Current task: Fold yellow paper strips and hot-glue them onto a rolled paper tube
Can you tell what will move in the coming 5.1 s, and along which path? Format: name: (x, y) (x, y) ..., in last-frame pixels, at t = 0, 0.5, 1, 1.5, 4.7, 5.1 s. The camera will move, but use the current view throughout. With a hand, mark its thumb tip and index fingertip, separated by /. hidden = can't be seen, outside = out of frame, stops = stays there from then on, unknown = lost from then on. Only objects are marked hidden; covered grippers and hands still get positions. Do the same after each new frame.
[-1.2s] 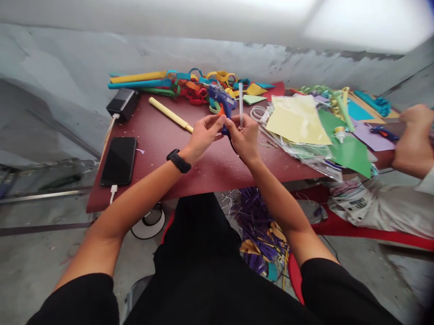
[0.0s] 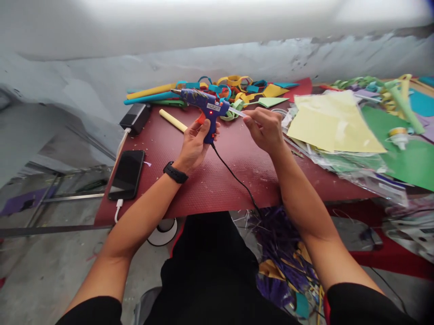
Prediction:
blue hot glue gun: (209, 106) (213, 109) (213, 110) (221, 116) (231, 138) (231, 140)
translucent glue stick: (241, 114) (239, 118) (240, 116) (268, 122) (291, 135) (292, 134)
pale yellow rolled paper tube: (175, 122) (175, 122) (175, 122) (175, 122) (194, 137) (195, 137)
left hand: (211, 115)/(214, 121) (218, 120)/(219, 127) (218, 120)/(218, 127) (224, 124)/(224, 130) (200, 146)/(206, 140) (200, 145)/(207, 140)
right hand: (244, 117)/(236, 117) (240, 120)/(235, 123) (240, 117)/(236, 117) (217, 128)/(219, 134) (218, 149)/(227, 143) (217, 150)/(231, 149)

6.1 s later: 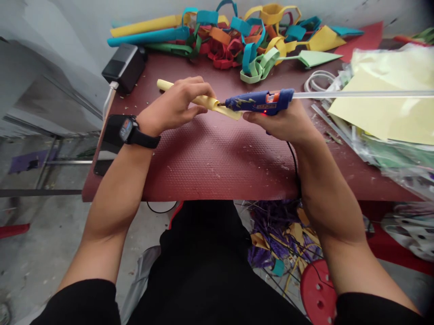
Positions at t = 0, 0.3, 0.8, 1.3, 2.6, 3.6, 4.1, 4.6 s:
blue hot glue gun: (263, 101) (263, 102) (264, 101) (261, 104) (261, 104) (259, 107) (261, 103) (280, 94)
translucent glue stick: (363, 94) (365, 96) (364, 100) (361, 107) (368, 103) (369, 109) (370, 104) (382, 95)
left hand: (205, 111)/(214, 104) (209, 111)/(214, 103) (213, 110)/(216, 103) (212, 109)/(215, 103) (212, 111)/(217, 105) (218, 111)/(215, 103) stops
right hand: (239, 118)/(257, 118) (241, 118)/(254, 118) (237, 119)/(256, 118) (240, 121)/(254, 119) (241, 125)/(257, 116) (242, 125)/(256, 120) (244, 121)/(263, 119) (251, 115)/(266, 111)

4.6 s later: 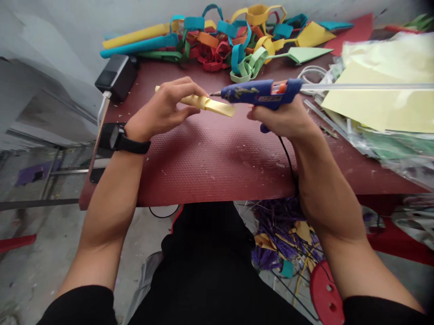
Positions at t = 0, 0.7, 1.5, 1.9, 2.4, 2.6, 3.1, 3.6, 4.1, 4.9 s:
blue hot glue gun: (266, 93) (272, 91) (242, 120) stops
translucent glue stick: (366, 87) (331, 95) (233, 160) stops
pale yellow rolled paper tube: (194, 100) (180, 96) (176, 96) (175, 94) (171, 96) (174, 101) (175, 101) (197, 108) (196, 104) (205, 101)
left hand: (207, 111)/(207, 102) (201, 105)/(206, 91) (214, 105)/(212, 109) (211, 102)/(216, 108) (212, 105)/(216, 109) (212, 104)/(215, 104) (207, 103)/(203, 110) (217, 117)/(216, 98) (212, 106)/(215, 100) (216, 104)/(224, 97)
right hand: (240, 115)/(255, 110) (257, 106)/(267, 104) (229, 111)/(230, 117) (231, 111)/(226, 116) (231, 109)/(227, 116) (232, 103)/(231, 106) (262, 76)/(260, 80) (229, 108)/(231, 106) (233, 105)/(237, 84) (261, 85)/(249, 55)

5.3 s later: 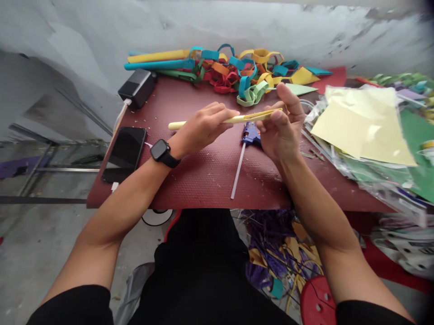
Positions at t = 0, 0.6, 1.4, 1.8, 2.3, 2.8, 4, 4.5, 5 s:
pale yellow rolled paper tube: (225, 119) (218, 120) (207, 119) (206, 115) (200, 115) (206, 117) (201, 114) (194, 105) (206, 104)
left hand: (230, 123)/(239, 118) (235, 121)/(230, 125) (235, 122)/(233, 124) (230, 115)/(227, 118) (229, 116)/(225, 118) (230, 115)/(227, 120) (224, 121)/(230, 109) (213, 115)/(217, 113) (221, 116)/(227, 115)
right hand: (271, 113)/(271, 85) (276, 108)/(251, 97) (257, 113)/(248, 103) (266, 110)/(253, 95) (252, 117)/(246, 104) (243, 129)/(247, 100) (250, 118)/(252, 98) (236, 132)/(238, 113) (227, 147)/(230, 122)

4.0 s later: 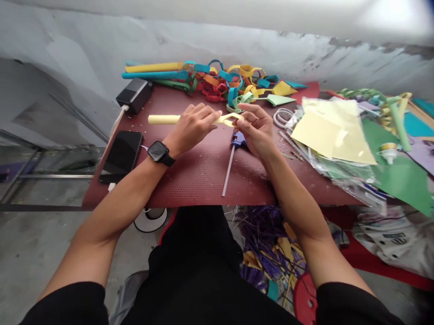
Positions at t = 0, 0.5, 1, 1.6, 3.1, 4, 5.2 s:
pale yellow rolled paper tube: (195, 119) (188, 111) (198, 111) (197, 103) (205, 122) (199, 116) (192, 99)
left hand: (215, 126)/(220, 115) (206, 121)/(209, 119) (212, 121)/(217, 121) (214, 120)/(217, 121) (217, 130)/(226, 127) (215, 127)/(222, 126) (204, 117)/(213, 114)
right hand: (237, 123)/(238, 106) (225, 136)/(226, 118) (218, 149)/(219, 126) (218, 139)/(216, 135) (217, 155)/(224, 146) (216, 157)/(216, 140) (215, 145)/(208, 140)

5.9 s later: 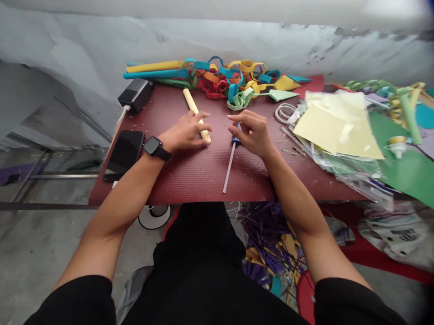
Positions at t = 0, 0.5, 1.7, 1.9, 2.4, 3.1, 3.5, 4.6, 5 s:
blue hot glue gun: (237, 136) (237, 136) hidden hidden (242, 135) (270, 136) stops
translucent glue stick: (229, 167) (229, 167) (229, 167) (229, 167) (230, 166) (256, 148) stops
pale yellow rolled paper tube: (197, 116) (185, 107) (182, 104) stops
small pale yellow paper sheet: (319, 128) (319, 128) (223, 130) (218, 127) (205, 127) (210, 159) (209, 159) (220, 156) (202, 151)
left hand: (205, 141)/(209, 131) (189, 126)/(189, 124) (215, 118)/(213, 118) (209, 123)/(205, 118) (192, 118)/(192, 115) (200, 139)/(202, 139) (209, 187)/(210, 166) (186, 165)/(188, 167) (165, 153)/(166, 153)
right hand: (229, 127)/(225, 119) (260, 113)/(259, 105) (234, 140)/(214, 131) (225, 145)/(208, 137) (247, 144)/(246, 125) (231, 174)/(226, 152) (218, 166)/(214, 154) (232, 167)/(231, 147) (216, 160)/(212, 162)

